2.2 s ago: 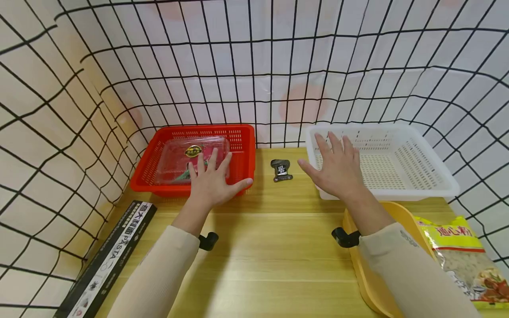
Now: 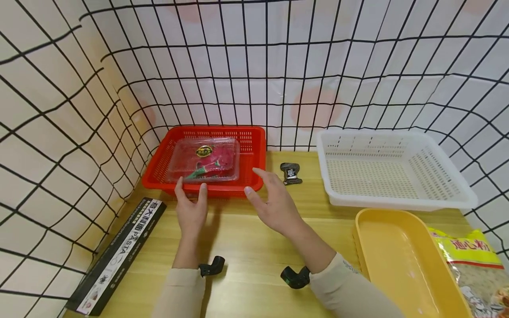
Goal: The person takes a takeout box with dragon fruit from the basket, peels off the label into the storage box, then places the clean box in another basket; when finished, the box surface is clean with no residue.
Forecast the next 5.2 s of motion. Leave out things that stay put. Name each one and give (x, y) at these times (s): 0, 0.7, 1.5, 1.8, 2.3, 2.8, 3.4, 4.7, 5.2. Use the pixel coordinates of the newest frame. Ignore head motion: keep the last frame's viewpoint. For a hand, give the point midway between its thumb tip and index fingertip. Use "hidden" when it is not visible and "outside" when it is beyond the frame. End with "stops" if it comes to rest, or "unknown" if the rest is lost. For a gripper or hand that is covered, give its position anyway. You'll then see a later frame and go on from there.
clear plastic takeout box with dragon fruit: (204, 159) (204, 159) (204, 159) (204, 159) (205, 159) (205, 159) (206, 158) (211, 143) (217, 135)
round black and gold label sticker: (204, 151) (204, 151) (204, 151) (204, 151) (205, 151) (205, 151) (205, 150) (213, 129) (221, 121)
right hand: (252, 178) (230, 164) (229, 150) (229, 150) (230, 154) (231, 156) (229, 158) (236, 145) (247, 147)

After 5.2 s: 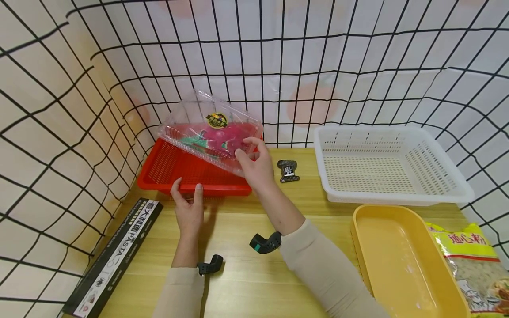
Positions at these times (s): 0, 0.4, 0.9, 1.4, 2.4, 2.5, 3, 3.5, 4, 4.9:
clear plastic takeout box with dragon fruit: (212, 134) (222, 135) (236, 144) (253, 164) (272, 207) (274, 211) (281, 235) (285, 241) stops
round black and gold label sticker: (216, 120) (232, 122) (250, 134) (266, 155) (281, 201) (282, 205) (283, 225) (284, 231) stops
right hand: (243, 146) (257, 154) (275, 168) (293, 189) (323, 222) (325, 226) (328, 240) (328, 244) (327, 249) (328, 226)

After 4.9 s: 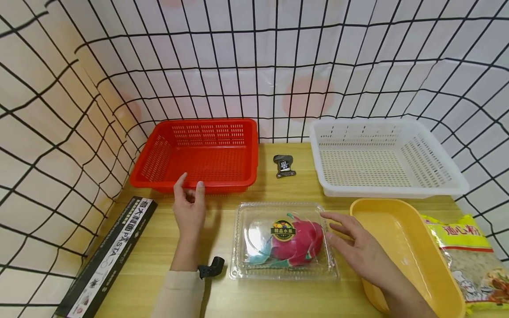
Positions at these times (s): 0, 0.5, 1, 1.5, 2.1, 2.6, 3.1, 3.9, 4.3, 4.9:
round black and gold label sticker: (283, 231) (283, 231) (283, 231) (283, 231) (283, 231) (283, 231) (282, 230) (284, 230) (285, 229) (286, 217)
left hand: (198, 177) (224, 191) (249, 214) (257, 220) (255, 220) stops
right hand: (325, 222) (313, 212) (287, 212) (278, 218) (280, 220) (281, 221) (282, 220) (285, 219) (285, 218) (287, 210)

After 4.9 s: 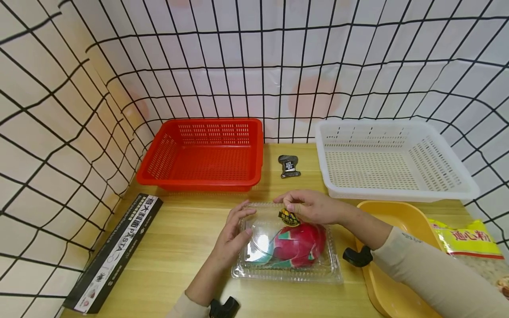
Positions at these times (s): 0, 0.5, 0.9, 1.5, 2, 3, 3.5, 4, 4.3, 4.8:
round black and gold label sticker: (289, 217) (286, 213) (303, 214) (345, 220) (375, 227) (370, 242) stops
right hand: (291, 211) (292, 205) (308, 205) (350, 210) (380, 217) (405, 210) (424, 189) (418, 189) (406, 193) (402, 194)

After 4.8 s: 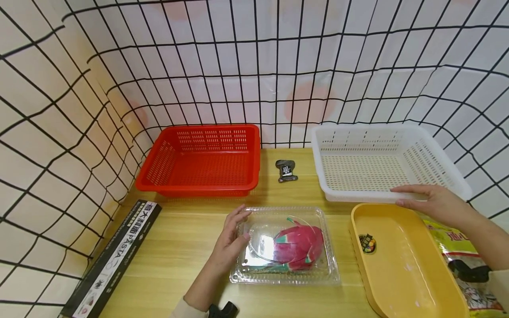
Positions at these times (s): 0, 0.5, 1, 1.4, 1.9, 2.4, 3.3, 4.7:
clear plastic takeout box with dragon fruit: (285, 245) (284, 244) (284, 245) (283, 243) (273, 234) (285, 207) (328, 158) (352, 160)
left hand: (254, 223) (249, 218) (250, 219) (251, 216) (243, 207) (240, 186) (289, 137) (350, 131)

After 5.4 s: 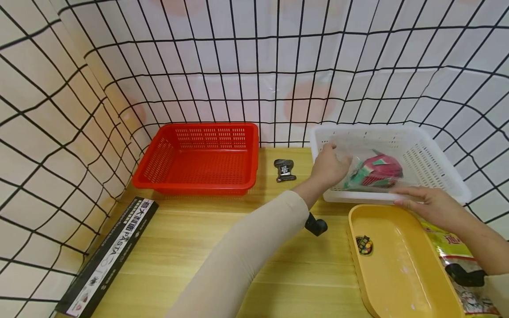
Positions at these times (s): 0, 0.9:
left hand: (348, 150) (353, 166)

